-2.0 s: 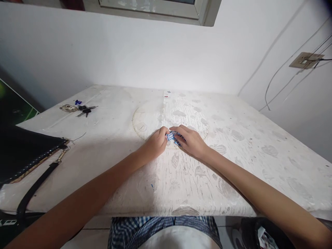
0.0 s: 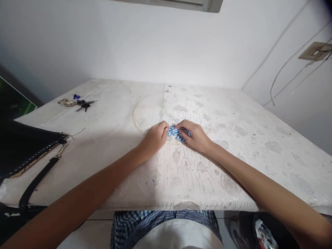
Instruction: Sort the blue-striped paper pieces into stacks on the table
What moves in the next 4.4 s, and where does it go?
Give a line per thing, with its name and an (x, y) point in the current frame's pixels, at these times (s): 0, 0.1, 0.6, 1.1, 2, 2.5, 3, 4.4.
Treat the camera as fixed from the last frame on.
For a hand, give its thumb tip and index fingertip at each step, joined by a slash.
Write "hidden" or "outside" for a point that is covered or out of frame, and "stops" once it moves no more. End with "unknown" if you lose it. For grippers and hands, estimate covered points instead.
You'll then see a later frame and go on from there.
right hand: (183, 131)/(175, 130) (183, 131)/(176, 130) (183, 131)/(171, 127) (184, 131)/(172, 128) (189, 132)/(174, 131) (188, 129)/(176, 123) (187, 126)/(179, 122) (181, 130)/(175, 129)

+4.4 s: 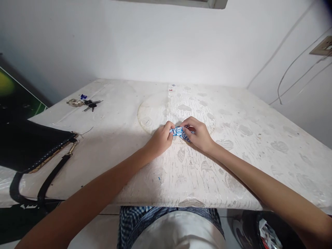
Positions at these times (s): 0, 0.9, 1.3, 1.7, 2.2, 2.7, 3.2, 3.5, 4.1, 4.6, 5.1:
right hand: (186, 129)/(180, 128) (189, 131)/(176, 129) (189, 126)/(181, 125) (186, 131)/(174, 130) (190, 130)/(181, 129) (184, 133)/(173, 130) (185, 132)/(174, 128) (187, 133)/(178, 123) (187, 126)/(181, 118) (193, 139)/(186, 133) (189, 141)/(183, 134)

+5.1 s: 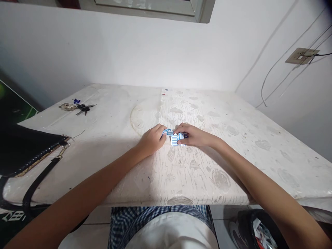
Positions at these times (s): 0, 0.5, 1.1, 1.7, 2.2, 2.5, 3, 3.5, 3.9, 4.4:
bunch of blue-striped paper pieces: (174, 136) (174, 133) (171, 131) (169, 134) stops
left hand: (164, 134)/(167, 132) (164, 134)/(167, 132) (166, 135)/(169, 131) (163, 137)/(169, 134) (165, 135)/(169, 132) (166, 135)/(169, 130) (167, 135)/(169, 134) (164, 136)/(171, 127) (165, 136)/(173, 133) (167, 135)/(171, 126)
right hand: (179, 142)/(173, 135) (177, 132)/(180, 134) (176, 127)/(178, 129) (176, 134)/(171, 137) (180, 130)/(174, 130) (179, 132)/(169, 132) (177, 127)/(173, 121) (182, 138)/(178, 136) (186, 142)/(177, 138) (186, 137)/(181, 135)

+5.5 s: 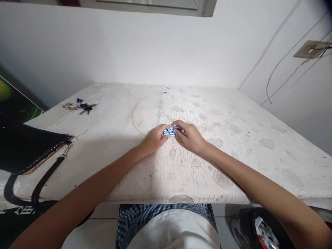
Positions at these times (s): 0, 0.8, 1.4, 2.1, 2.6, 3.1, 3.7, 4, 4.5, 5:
left hand: (169, 135)/(172, 130) (170, 136)/(173, 130) (172, 137)/(174, 126) (171, 137)/(170, 129) (172, 137)/(171, 134) (170, 135)/(170, 137) stops
right hand: (178, 130)/(172, 128) (176, 133)/(175, 128) (174, 136)/(172, 127) (177, 136)/(172, 132) (176, 136)/(172, 135) (176, 135)/(171, 132) (179, 135)/(170, 135) (178, 136)/(167, 134) (185, 134)/(174, 134) (186, 135)/(175, 134)

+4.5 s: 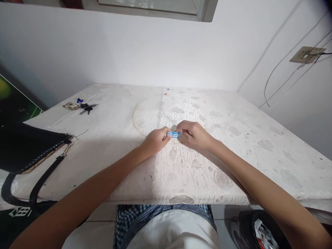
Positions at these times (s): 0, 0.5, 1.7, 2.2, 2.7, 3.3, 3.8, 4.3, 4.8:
bunch of blue-striped paper pieces: (173, 134) (173, 134) (174, 134) (172, 131) (172, 130) (171, 129) (173, 127) (172, 126) (174, 92)
left hand: (171, 136)/(170, 137) (171, 136)/(170, 138) (171, 136)/(169, 140) (176, 131)/(174, 131) (175, 129)/(172, 133) (174, 129)/(169, 133) (171, 125)/(171, 130) (161, 127)/(163, 120) (164, 93)/(164, 94)
right hand: (186, 135)/(175, 134) (186, 135)/(175, 134) (176, 137)/(170, 133) (175, 134)/(176, 131) (174, 132)/(175, 130) (174, 130)/(175, 128) (179, 126)/(181, 123) (182, 125)/(186, 121) (184, 90)/(185, 88)

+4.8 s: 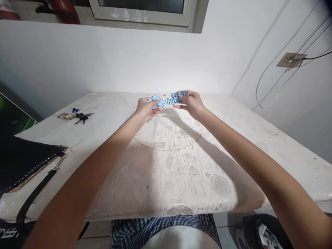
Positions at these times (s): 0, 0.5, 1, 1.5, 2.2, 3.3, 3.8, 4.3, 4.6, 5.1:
bunch of blue-striped paper pieces: (168, 100) (156, 92) (160, 113) (160, 118) (168, 127) (167, 130) stops
blue-striped paper piece: hidden hidden hidden (193, 115) hidden hidden (178, 123) (175, 118) stops
left hand: (159, 101)/(159, 102) (152, 93)/(153, 90) (151, 100)/(159, 96) (157, 123)/(157, 117) (168, 130)/(170, 124) (160, 124)/(157, 113) (164, 130)/(160, 114) (160, 121)/(162, 119) (166, 120)/(168, 125) (172, 120)/(171, 126)
right hand: (178, 97)/(178, 96) (174, 90)/(170, 90) (174, 89)/(170, 86) (166, 115)/(167, 111) (183, 114)/(184, 113) (180, 120)/(174, 114) (179, 125)/(175, 121) (176, 120)/(173, 116) (173, 125)/(170, 117) (175, 119)/(179, 115)

